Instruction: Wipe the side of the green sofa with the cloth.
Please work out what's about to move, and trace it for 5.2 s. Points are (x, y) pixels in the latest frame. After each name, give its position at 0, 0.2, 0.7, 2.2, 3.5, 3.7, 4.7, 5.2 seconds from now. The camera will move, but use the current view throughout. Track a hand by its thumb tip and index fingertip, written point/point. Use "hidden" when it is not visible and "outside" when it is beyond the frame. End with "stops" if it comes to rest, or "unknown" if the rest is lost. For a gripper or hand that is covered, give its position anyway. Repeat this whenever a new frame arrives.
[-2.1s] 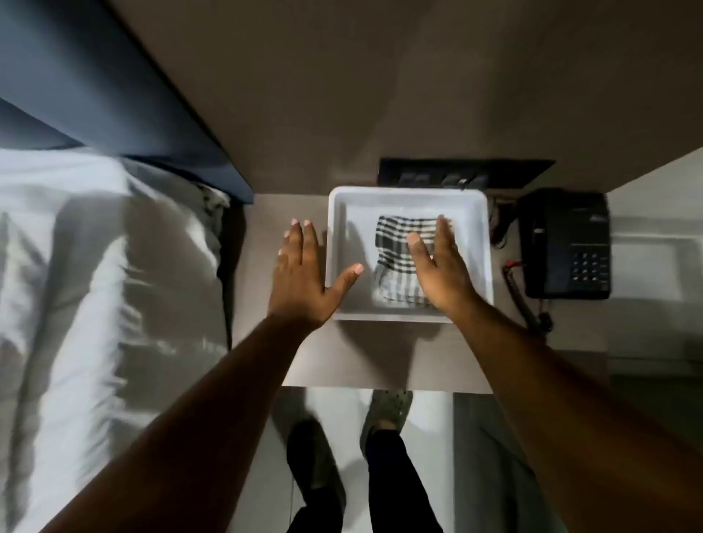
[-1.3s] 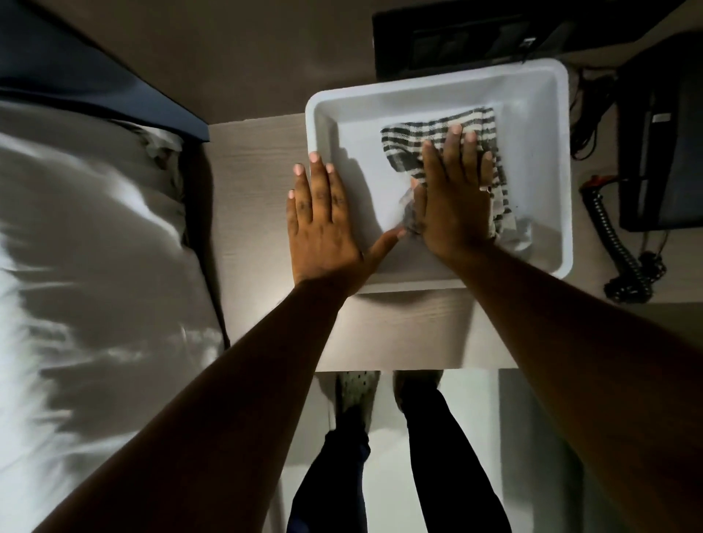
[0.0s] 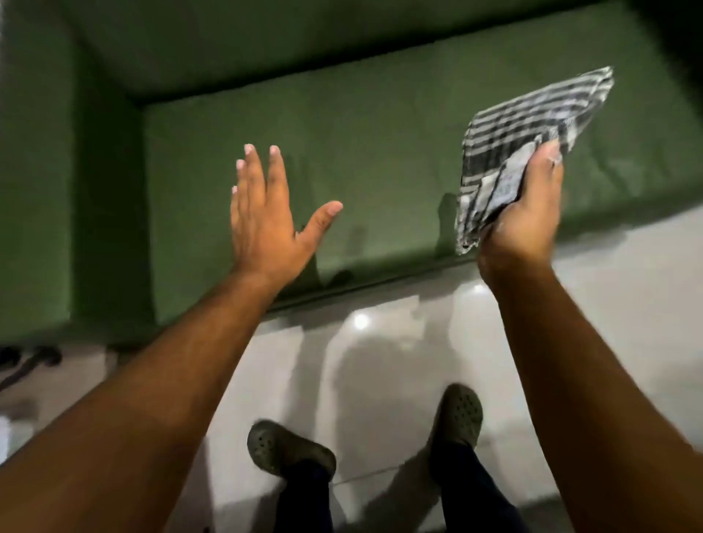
black and white checkered cloth: (514, 148) (671, 227) (688, 319) (606, 237) (633, 226) (606, 243) (531, 265) (544, 252)
left hand: (334, 199)/(269, 146) (541, 207)/(492, 141) (671, 255)/(654, 197) (672, 210)/outside (664, 207)/outside (665, 207)/outside (615, 221)/(652, 186) (573, 231)/(599, 195)
right hand: (546, 155)/(531, 135) (687, 222)/(656, 213) (679, 316)/(659, 305) (605, 224)/(618, 229) (643, 217)/(645, 221) (598, 232)/(613, 241) (520, 253)/(532, 257) (543, 241)/(549, 246)

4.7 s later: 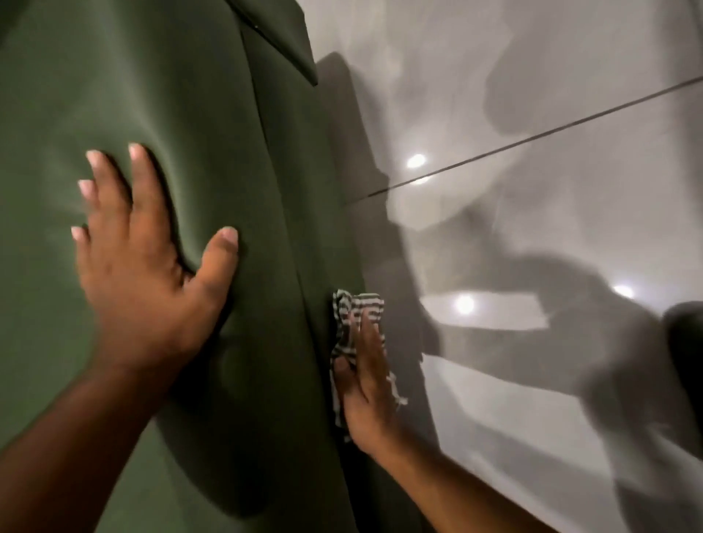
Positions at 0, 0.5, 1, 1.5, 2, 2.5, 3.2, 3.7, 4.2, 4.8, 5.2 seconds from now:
black and white checkered cloth: (360, 357) (343, 273) (388, 520) (329, 276) (389, 522) (390, 423) (367, 413) (352, 371) (371, 447) (356, 373) (319, 246)
left hand: (228, 231)/(131, 149) (250, 358)/(151, 298) outside/(189, 478) (272, 532)/(203, 457) outside/(191, 489) outside/(193, 486) outside/(196, 488) outside/(197, 486) (274, 414)/(188, 314) (265, 325)/(182, 236) (264, 318)/(183, 236)
right hand: (337, 356)/(350, 316) (321, 275)/(334, 244) (362, 529)/(373, 464) (303, 282)/(310, 252) (362, 523)/(369, 463) (367, 430)/(379, 385) (346, 425)/(355, 371) (327, 385)/(333, 337) (349, 462)/(344, 409) (334, 389)/(328, 339) (297, 240)/(301, 203)

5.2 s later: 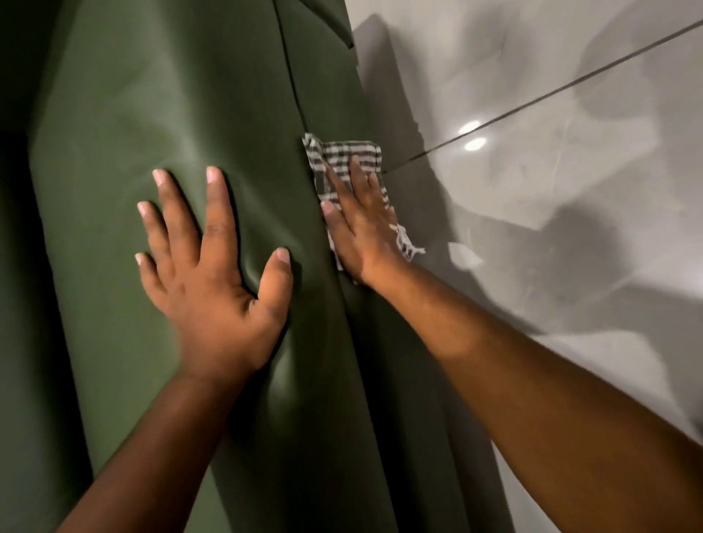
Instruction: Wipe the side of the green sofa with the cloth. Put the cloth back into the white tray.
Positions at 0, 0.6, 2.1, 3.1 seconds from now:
black and white checkered cloth: (351, 200) (393, 372) hidden hidden
left hand: (286, 250)/(211, 170) outside/(257, 526) unknown
right hand: (328, 192)/(333, 157) (378, 377)/(373, 337) unknown

